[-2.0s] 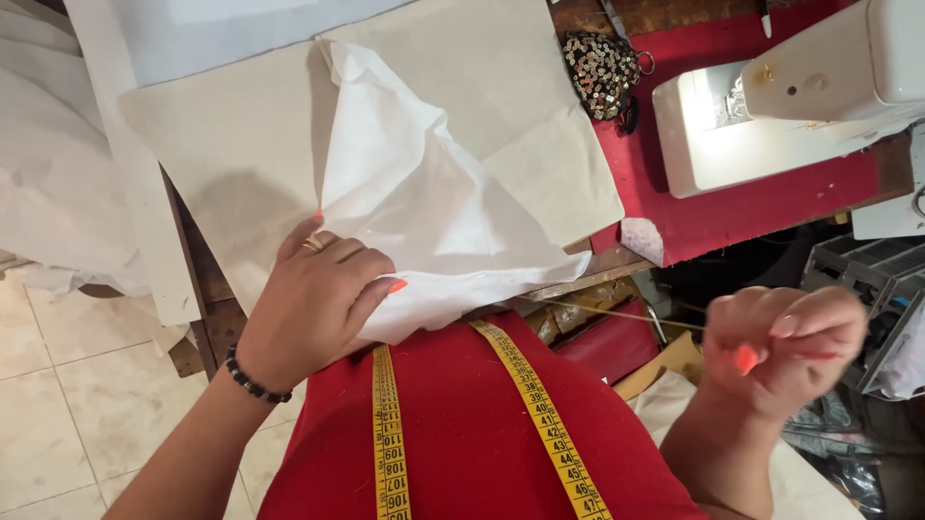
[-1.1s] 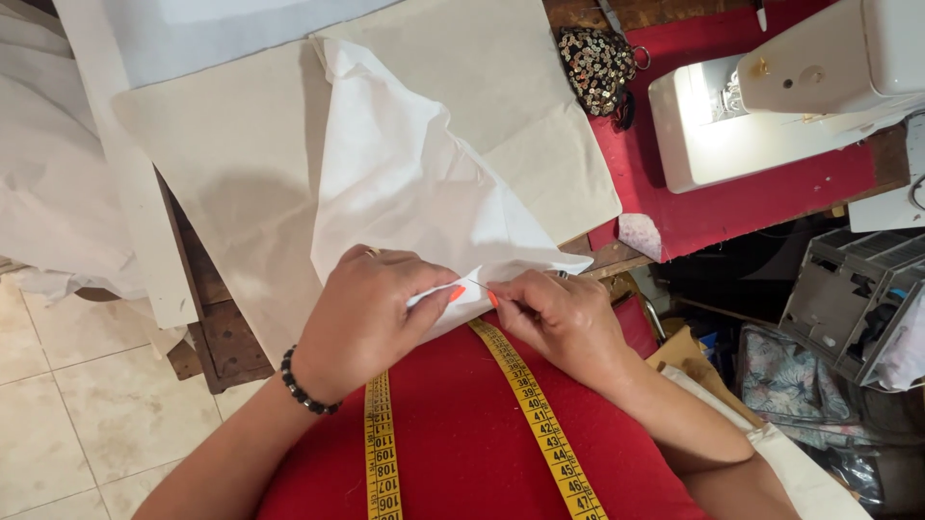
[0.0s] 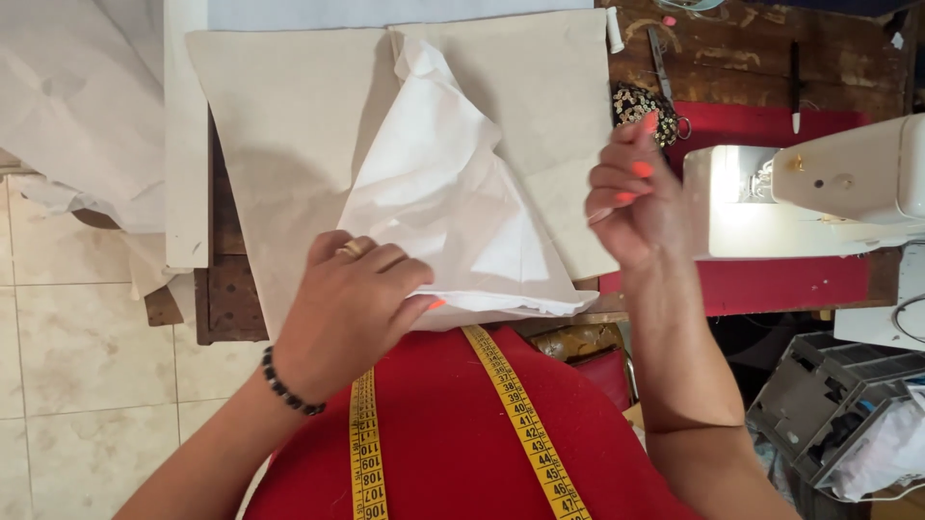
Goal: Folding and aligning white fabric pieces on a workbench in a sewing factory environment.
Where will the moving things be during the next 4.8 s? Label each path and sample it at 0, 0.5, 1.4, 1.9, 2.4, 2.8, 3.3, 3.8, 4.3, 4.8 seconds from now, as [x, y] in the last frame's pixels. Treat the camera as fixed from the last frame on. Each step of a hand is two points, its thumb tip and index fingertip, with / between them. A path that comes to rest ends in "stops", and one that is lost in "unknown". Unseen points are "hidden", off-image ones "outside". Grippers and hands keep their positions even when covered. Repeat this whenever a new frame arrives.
white fabric piece: [448, 202] [447, 202] [411, 195] [411, 195] [404, 190] [424, 196] [427, 188] [432, 202] [506, 231] [486, 230]
sewing needle with yellow thread: [646, 118] [699, 118] [439, 267] [438, 269] [427, 266] [692, 293] hidden hidden hidden hidden
left hand: [427, 295]/[419, 289] [406, 291]/[406, 296] [415, 286]/[426, 283] [413, 287]/[430, 277] [419, 275]/[434, 264] [415, 267]/[421, 266] [435, 290]/[448, 279] [384, 298]/[400, 252] [347, 260]/[352, 229] [377, 290]/[381, 268]
right hand: [650, 127]/[637, 134] [699, 120]/[681, 123] [451, 253]/[441, 257] [448, 262]/[444, 262] [444, 287]/[436, 277] [693, 300]/[692, 290] [480, 300]/[483, 257] [535, 268]/[548, 259] [750, 251]/[762, 248] [657, 257]/[660, 264]

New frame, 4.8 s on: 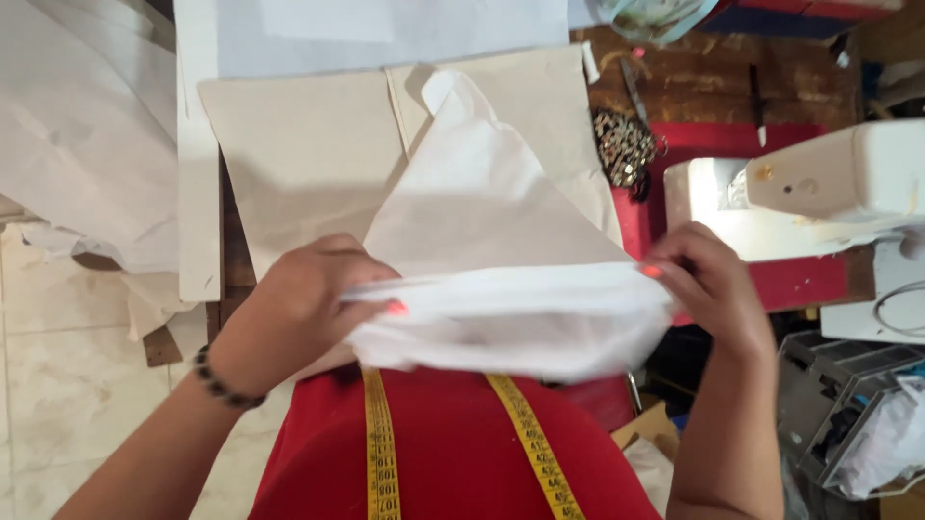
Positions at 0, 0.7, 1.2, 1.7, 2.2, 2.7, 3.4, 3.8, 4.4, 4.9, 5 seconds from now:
white fabric piece: [491, 246] [465, 231] [465, 230] [459, 222] stops
sewing needle with yellow thread: hidden hidden hidden hidden hidden [521, 284] [520, 293] [514, 297] [505, 293] stops
left hand: [395, 306]/[396, 286] [407, 300]/[407, 299] [379, 300]/[374, 288] [484, 284]/[466, 282] [486, 282]/[482, 281] [490, 287]/[493, 280] [497, 288]/[504, 284] [504, 296]/[509, 294] [475, 300]/[481, 293] [478, 301]/[489, 294] [479, 299]/[491, 294]
right hand: [650, 262]/[653, 268] [584, 270]/[591, 268] [574, 275]/[582, 275] [570, 275]/[577, 269] [584, 291]/[560, 273] [539, 288]/[538, 286] [529, 294]/[534, 289] [518, 300]/[523, 293] [530, 295]/[522, 293] [514, 296]/[516, 294] [514, 296]/[516, 294]

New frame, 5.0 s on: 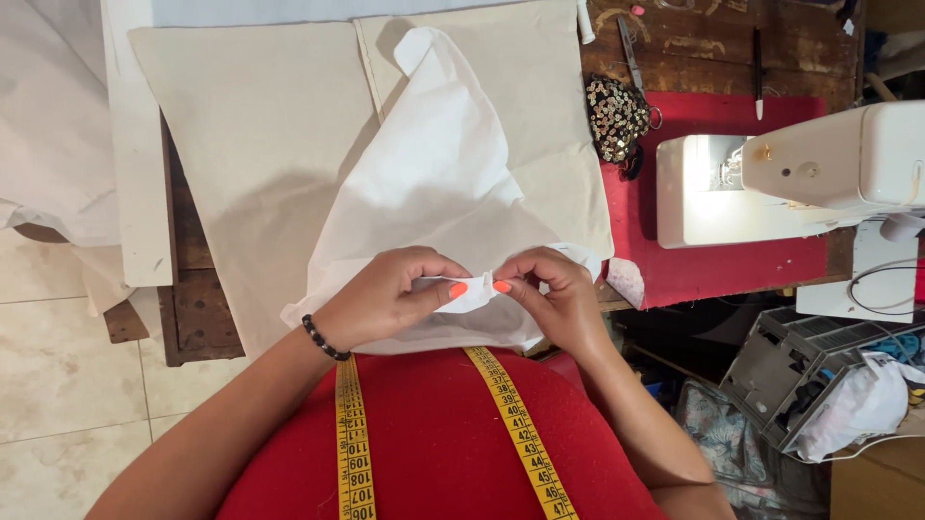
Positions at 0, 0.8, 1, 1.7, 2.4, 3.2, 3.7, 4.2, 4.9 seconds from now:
sewing needle with yellow thread: [486, 280] [467, 273] [489, 279] [721, 340] [583, 302] [460, 269] [448, 272] [454, 277] [430, 284]
left hand: [457, 286]/[470, 279] [462, 284]/[464, 281] [456, 279]/[456, 275] [442, 269]/[449, 267] [431, 273]/[444, 251] [412, 278]/[423, 271] [436, 289]/[443, 281] [418, 289]/[430, 284] [431, 291]/[440, 285]
right hand: [496, 280]/[498, 278] [480, 299]/[477, 281] [503, 302]/[490, 307] [719, 347]/[724, 334] [543, 254]/[549, 248] [486, 274]/[481, 268] [471, 275]/[462, 274] [469, 274]/[471, 269] [442, 301]/[435, 293]

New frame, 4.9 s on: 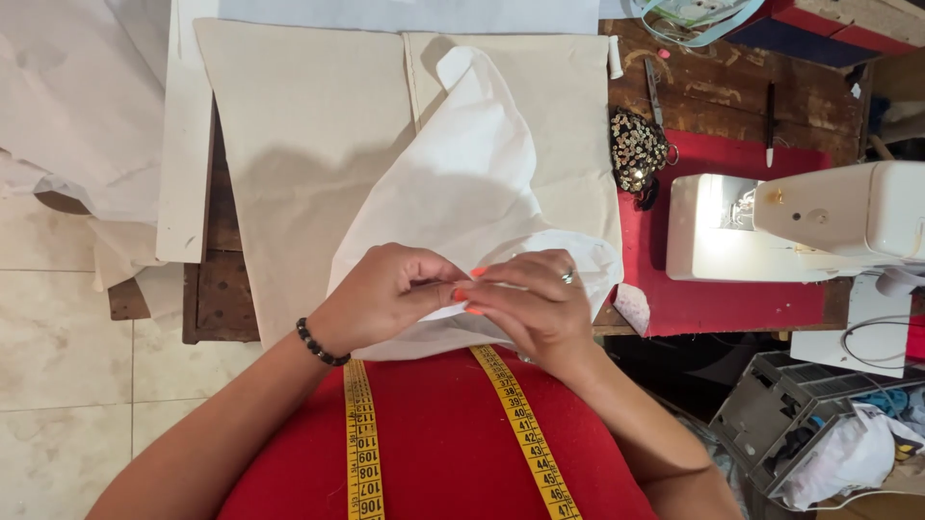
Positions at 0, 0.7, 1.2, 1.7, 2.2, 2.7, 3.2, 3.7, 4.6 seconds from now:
sewing needle with yellow thread: [462, 285] [627, 306] [692, 286] hidden hidden hidden hidden hidden hidden
left hand: [460, 292]/[467, 288] [448, 287]/[460, 280] [443, 286]/[454, 277] [430, 288]/[450, 273] [403, 320]/[406, 275] [422, 359]/[408, 314] [435, 337]/[434, 333] [470, 316]/[451, 308] [459, 283]/[458, 278]
right hand: [471, 302]/[467, 293] [646, 310]/[627, 302] [714, 290]/[694, 280] [528, 274]/[537, 267] [502, 277]/[510, 263] [537, 258]/[539, 248] [563, 308]/[572, 299] [533, 298]/[541, 287] [515, 291]/[512, 281]

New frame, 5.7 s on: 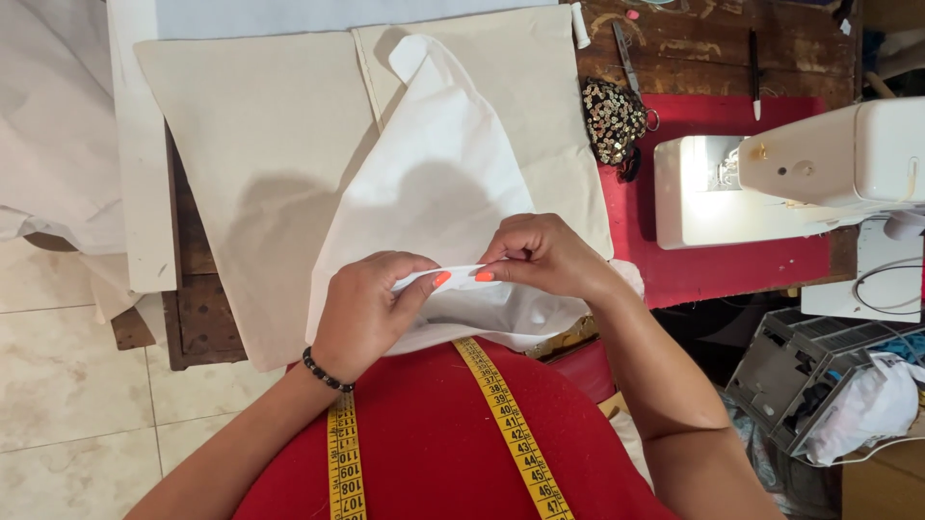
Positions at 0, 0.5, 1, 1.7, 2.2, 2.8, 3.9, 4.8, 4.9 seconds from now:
white fabric piece: [434, 202] [427, 200] [424, 206] [424, 209] [421, 211] [416, 214] [419, 212] [438, 218] [439, 218]
sewing needle with yellow thread: hidden [493, 274] [481, 272] [482, 291] [483, 282] [459, 287] [437, 293] [658, 328] [679, 306]
left hand: [436, 275]/[438, 268] [435, 277]/[439, 268] [447, 289]/[457, 279] [447, 294]/[462, 294] [452, 289]/[464, 282] [431, 304]/[442, 299] [441, 301]/[446, 293] [431, 290]/[439, 282] [433, 292]/[438, 281]
right hand: [480, 277]/[484, 271] [516, 279]/[505, 272] [501, 277]/[497, 273] [488, 289]/[491, 284] [487, 277]/[492, 277] [473, 284]/[484, 283] [490, 291]/[490, 251] [685, 325]/[664, 321] [696, 307]/[680, 299]

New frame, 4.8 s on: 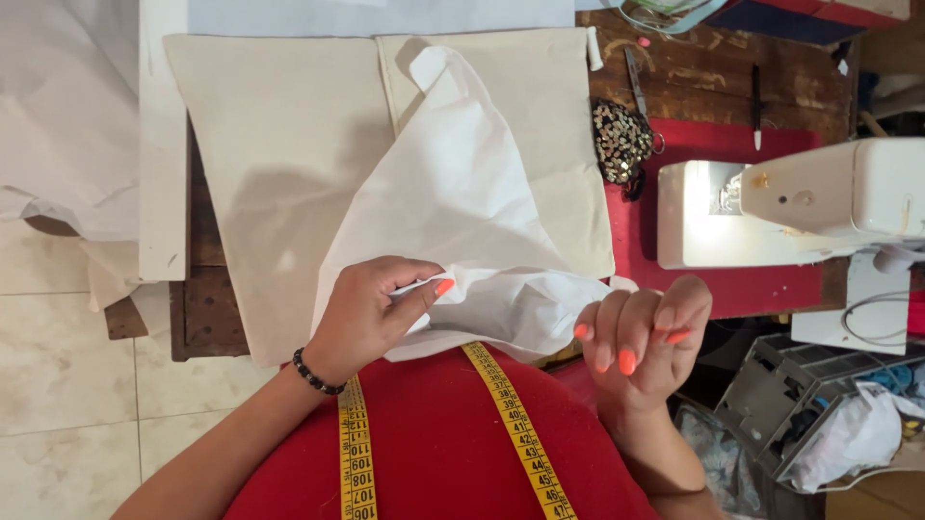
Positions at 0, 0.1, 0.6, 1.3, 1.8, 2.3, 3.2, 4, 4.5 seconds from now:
white fabric piece: [451, 217] [451, 217] [448, 210] [475, 238] [557, 211] [411, 153] [400, 180] stops
sewing needle with yellow thread: [661, 332] [681, 313] hidden hidden hidden hidden hidden [414, 283] [410, 267]
left hand: [440, 286]/[448, 279] [441, 288]/[446, 278] [439, 290]/[446, 285] [417, 318]/[406, 299] [366, 246]/[369, 251] [259, 291]/[262, 287] [309, 281]/[314, 279] [390, 260]/[396, 278] [388, 262]/[383, 283]
right hand: [687, 330]/[666, 326] [698, 314]/[682, 306] [502, 285]/[505, 254] [591, 174]/[607, 169] [824, 49]/[833, 71] [566, 253]/[558, 248] [513, 268]/[508, 265] [428, 288]/[429, 287] [423, 265]/[427, 269]

